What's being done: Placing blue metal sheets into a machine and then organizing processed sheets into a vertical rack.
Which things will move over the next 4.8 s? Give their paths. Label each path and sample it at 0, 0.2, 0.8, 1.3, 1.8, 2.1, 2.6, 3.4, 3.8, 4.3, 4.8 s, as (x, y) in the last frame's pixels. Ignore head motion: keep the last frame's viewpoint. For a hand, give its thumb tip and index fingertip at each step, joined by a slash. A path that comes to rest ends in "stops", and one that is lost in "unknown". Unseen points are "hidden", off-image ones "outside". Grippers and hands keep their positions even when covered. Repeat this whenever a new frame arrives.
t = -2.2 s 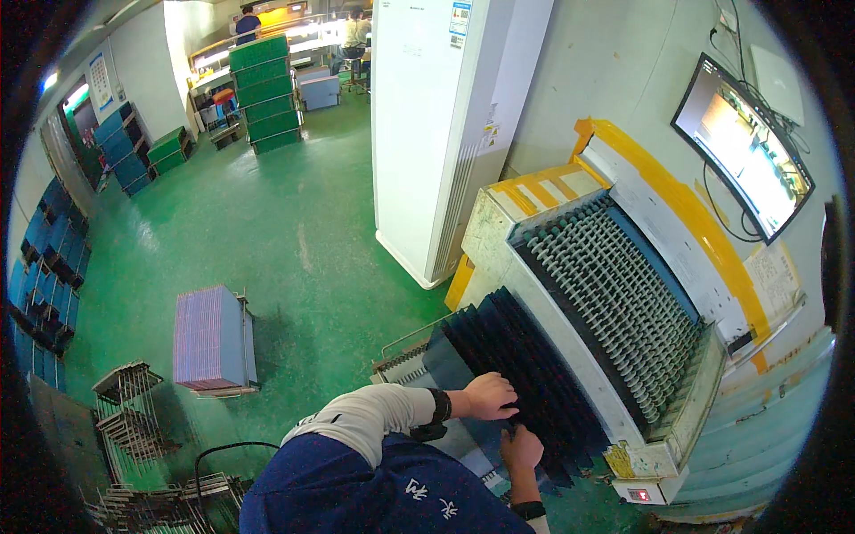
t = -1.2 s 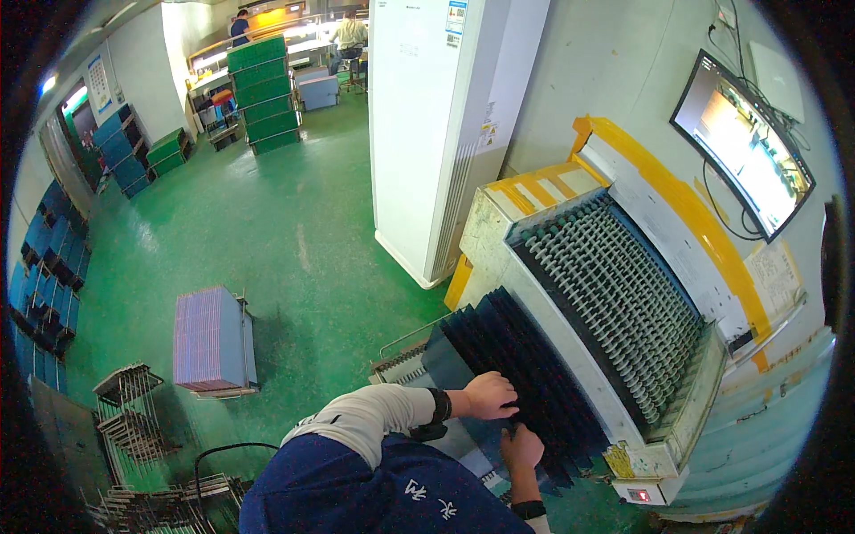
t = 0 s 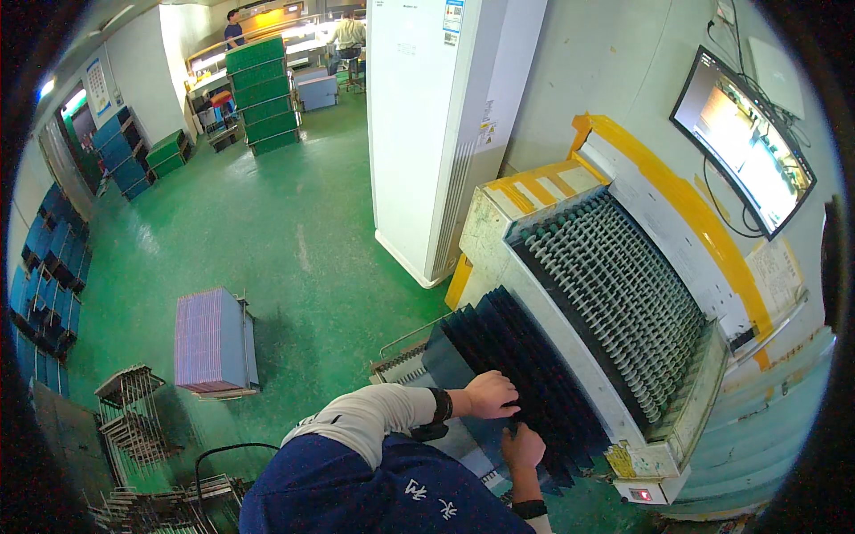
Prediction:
right hand: (505, 434)/(518, 430) (505, 434)/(518, 430) (505, 433)/(518, 429) (505, 433)/(519, 431) (504, 433)/(519, 429) (504, 434)/(518, 430) (504, 433)/(518, 430) (505, 434)/(518, 431) (505, 432)/(518, 429) (503, 431)/(514, 430) (498, 433)/(501, 433)

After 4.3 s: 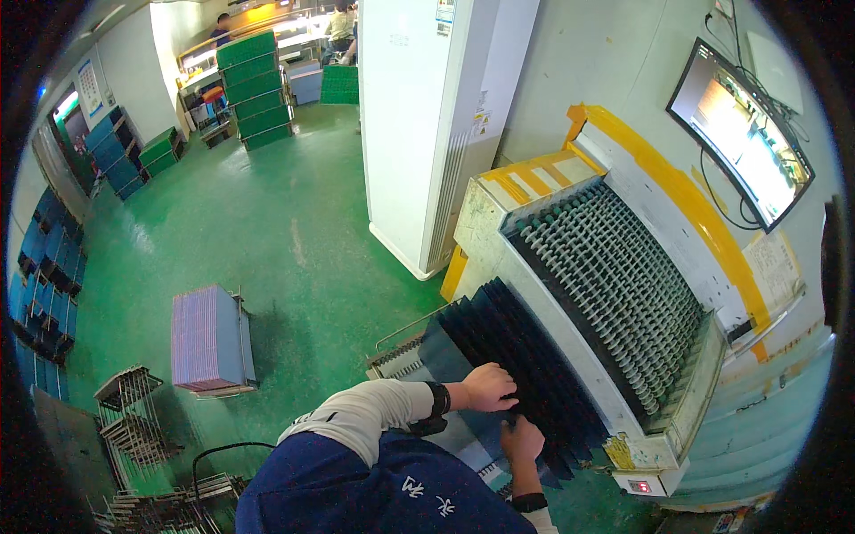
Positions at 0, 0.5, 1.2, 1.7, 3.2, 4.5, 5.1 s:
blue metal sheet: hidden hidden hidden hidden (515, 459) (601, 258) (566, 172)
left hand: (514, 402)/(504, 394) (509, 399)/(506, 390) (507, 396)/(504, 387) (508, 395)/(506, 386) (465, 396)/(470, 390) (595, 157)/(559, 120) (471, 80)/(471, 93)
right hand: (504, 425)/(516, 424) (499, 428)/(502, 427) (496, 424)/(500, 422) (496, 423)/(499, 420) (618, 493)/(612, 493) stops

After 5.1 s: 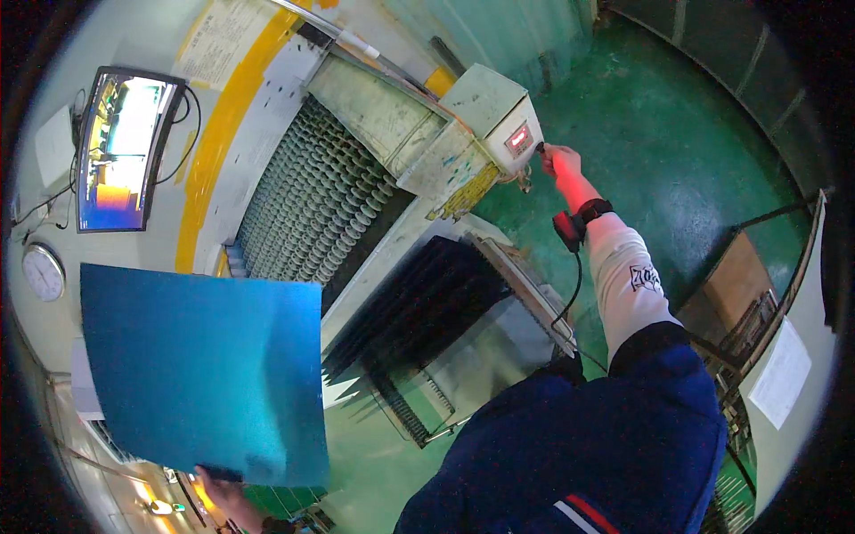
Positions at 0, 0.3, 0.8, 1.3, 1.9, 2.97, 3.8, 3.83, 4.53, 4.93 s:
blue metal sheet: (214, 374) (258, 321) (311, 292) (309, 266) (314, 241) (285, 204) (280, 186) stops
left hand: (196, 468)/(202, 455) (262, 417)/(263, 407) (294, 369)/(304, 363) (307, 344)/(312, 345) (319, 319)/(315, 321) (316, 217)/(299, 217) (410, 239)/(393, 226) (412, 235)/(394, 225) (413, 231)/(393, 234) (406, 234)/(387, 235)
right hand: (544, 143)/(544, 148) (547, 142)/(549, 147) (546, 144)/(546, 148) (539, 146)/(542, 150) (545, 146)/(546, 147) (627, 263)/(627, 267) (578, 235)/(583, 243) (575, 224)/(580, 233) (543, 147)/(541, 156) (539, 147)/(537, 156)

